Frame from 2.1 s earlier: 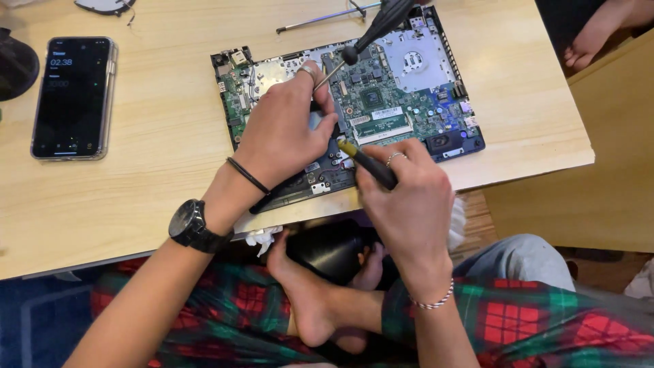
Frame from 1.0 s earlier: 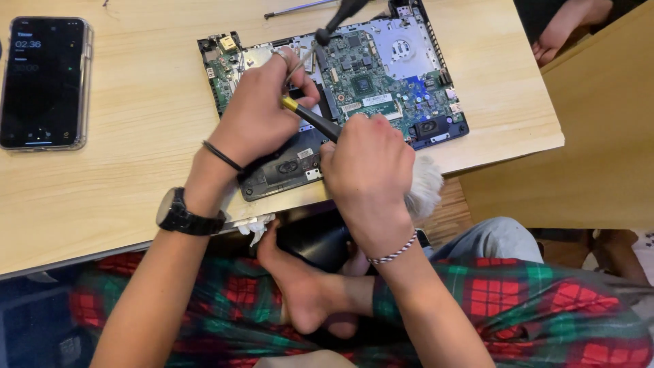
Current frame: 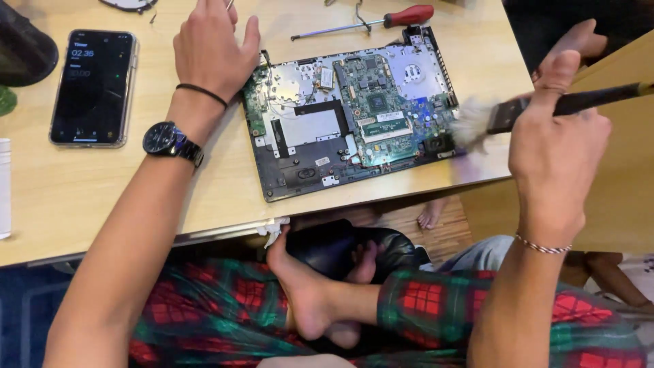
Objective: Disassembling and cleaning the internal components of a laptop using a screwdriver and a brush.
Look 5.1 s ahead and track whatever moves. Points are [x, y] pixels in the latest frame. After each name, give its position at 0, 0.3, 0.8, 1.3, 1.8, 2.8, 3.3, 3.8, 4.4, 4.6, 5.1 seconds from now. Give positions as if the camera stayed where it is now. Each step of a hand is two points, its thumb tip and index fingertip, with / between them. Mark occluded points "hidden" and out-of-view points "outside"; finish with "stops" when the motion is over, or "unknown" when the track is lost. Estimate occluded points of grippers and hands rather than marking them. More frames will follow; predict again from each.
black-handled paintbrush: [552, 107] [411, 123] [535, 104] [344, 99] [316, 119] [319, 98] [307, 101] [434, 44] [602, 169] [591, 158] [514, 141]
black-handled screwdriver: [230, 4] [233, 5] [239, 14] [249, 4] [252, 2] [253, 5] [257, 2] outside outside outside outside
small wireless card with white label: [326, 77] [326, 77] [326, 77] [326, 77] [326, 77] [326, 77] [326, 77] [326, 77] [322, 64] [321, 60] [317, 49]
left hand: [253, 20]/[231, 32] [249, 25]/[231, 36] [244, 34]/[235, 40] [243, 35]/[233, 41] [244, 37]/[236, 39] [241, 38]/[235, 44] [244, 37]/[238, 44] [245, 31]/[238, 41] [319, 44]/[286, 36] [309, 47]/[288, 26] [328, 52]/[286, 6]
right hand: [554, 60]/[512, 101] [394, 99]/[399, 144] [519, 78]/[501, 110] [320, 83]/[323, 111] [304, 108]/[303, 116] [293, 83]/[295, 103] [281, 81]/[284, 97] [411, 12]/[413, 42] [595, 128]/[567, 140] [590, 117]/[554, 133] [490, 123]/[482, 125]

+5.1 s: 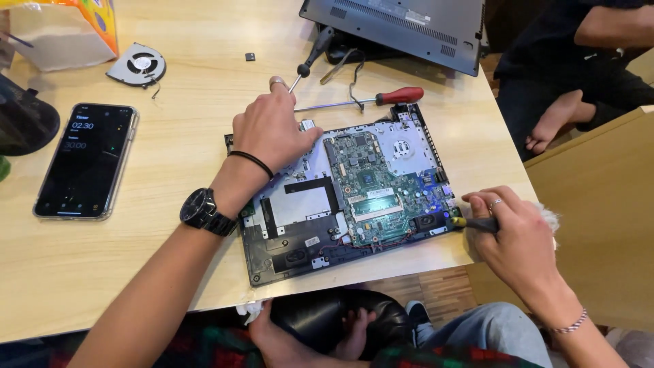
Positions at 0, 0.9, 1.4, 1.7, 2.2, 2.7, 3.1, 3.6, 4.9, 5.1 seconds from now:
black-handled paintbrush: [501, 223] [504, 239] [506, 238] [505, 241] [500, 232] [486, 213] [484, 216] [487, 217] stops
black-handled screwdriver: [304, 70] [324, 92] [299, 87] [305, 93] [311, 98] [347, 124] [351, 116] [347, 129] [355, 125] [355, 123]
small wireless card with white label: [308, 126] [318, 140] [309, 141] [315, 140] [314, 140] [326, 154] [332, 144] [329, 151] stops
left hand: [318, 130]/[279, 89] [302, 146]/[301, 134] [293, 142]/[274, 128] [305, 151]/[279, 132] [294, 147]/[277, 137] [318, 165]/[300, 152] [323, 163]/[304, 146] [311, 161]/[303, 150] [313, 162]/[314, 148] [317, 163]/[316, 148]
right hand: [476, 204]/[468, 203] [476, 218]/[473, 220] [479, 219]/[475, 220] [479, 218]/[474, 219] [472, 211]/[471, 208] [456, 194]/[456, 189] [457, 195]/[456, 190] [458, 194]/[456, 189] [461, 196]/[460, 194] [461, 197]/[461, 195]

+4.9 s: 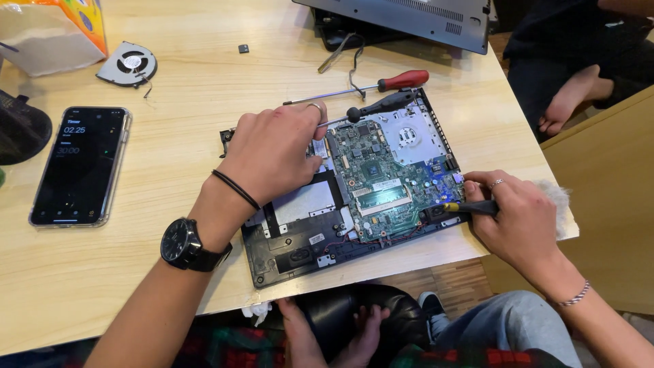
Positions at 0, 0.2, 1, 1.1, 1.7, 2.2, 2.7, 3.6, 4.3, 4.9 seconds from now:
black-handled screwdriver: [354, 114] [353, 113] [361, 117] [365, 119] [368, 119] [356, 108] [331, 93] [343, 101] [336, 88] [333, 93]
left hand: [311, 156]/[310, 142] [315, 158]/[312, 142] [316, 158]/[319, 140] [318, 155]/[320, 141] [322, 159]/[325, 144] [321, 152]/[316, 140] [308, 149]/[296, 131] [305, 141]/[305, 132] [308, 144]/[301, 124] [315, 141]/[302, 127]
right hand: [471, 185]/[470, 183] [471, 186]/[471, 183] [472, 185]/[470, 183] [474, 185]/[471, 183] [469, 186]/[467, 183] [469, 187]/[465, 169] stops

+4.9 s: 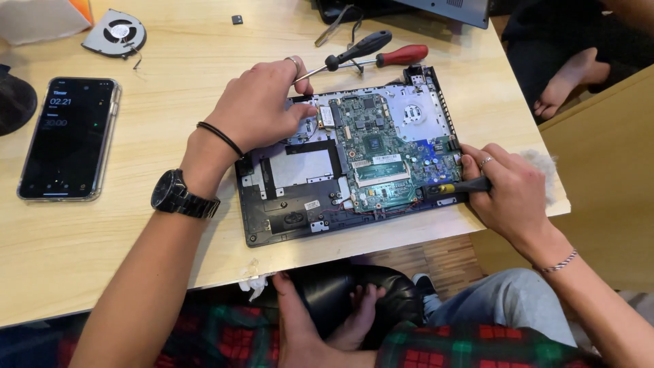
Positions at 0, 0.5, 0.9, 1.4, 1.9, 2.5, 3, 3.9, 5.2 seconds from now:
black-handled paintbrush: [493, 183] [579, 165] [440, 138] [467, 133] [468, 141] [476, 139] [354, 213] [425, 144] [377, 149]
right hand: [468, 159]/[461, 146] [572, 132]/[537, 112] [416, 132]/[410, 114] [444, 112]/[439, 108] [440, 125]/[441, 130] [454, 125]/[451, 129] [333, 199]/[328, 195] [393, 137]/[378, 138] [350, 140]/[347, 103]

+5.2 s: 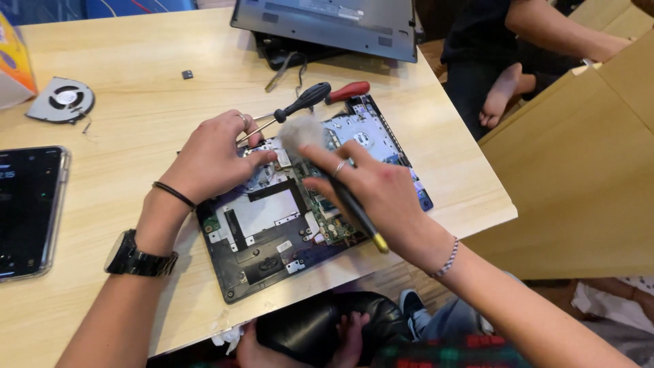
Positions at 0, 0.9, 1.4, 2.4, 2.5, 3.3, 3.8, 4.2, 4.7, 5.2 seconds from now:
black-handled paintbrush: [335, 186] [267, 96] stops
black-handled screwdriver: [280, 116] [238, 57] [302, 79] [302, 91] [312, 85] [300, 103] [305, 99] [299, 106] [303, 103] [297, 104]
left hand: [268, 154]/[253, 148] [222, 78]/[234, 106] [181, 82]/[185, 96] [185, 94]/[188, 106] [192, 97]/[194, 107] [203, 108]/[204, 114] [207, 114]/[209, 118] [207, 116]/[209, 124] stops
right hand: [309, 181]/[302, 148] [266, 101]/[255, 59] [321, 45]/[329, 49] [325, 66]/[331, 67] [339, 58]/[343, 61] [320, 81]/[326, 82] [329, 79]/[332, 78] [318, 84]/[324, 85] [323, 83]/[330, 82] [320, 84]/[325, 84]

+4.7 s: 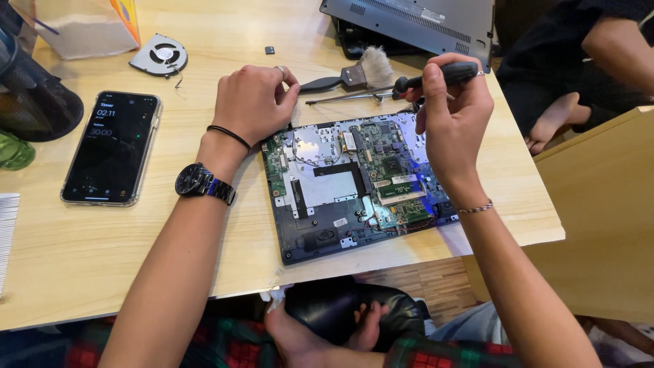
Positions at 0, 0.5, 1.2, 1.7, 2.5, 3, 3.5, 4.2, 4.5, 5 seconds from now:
black-handled screwdriver: [402, 85] [396, 85] [430, 85] [551, 147] [616, 207] [616, 238] [629, 261] [594, 226] [628, 225] [567, 239]
left hand: [293, 86]/[290, 96] [293, 86]/[290, 96] [306, 107]/[305, 102] [298, 99]/[298, 108] [416, 136]/[396, 159] [426, 168]/[423, 163] [431, 178]/[424, 171] [416, 164]/[409, 161] [426, 181]/[426, 131] [397, 200]/[396, 181]
right hand: [429, 68]/[432, 69] [425, 69]/[426, 71] [465, 66]/[466, 70] [615, 134]/[612, 134] outside/[635, 221] [641, 258]/[645, 250] [629, 272]/[646, 281] outside/[650, 227] [637, 232]/[618, 242] [647, 242]/[617, 235]

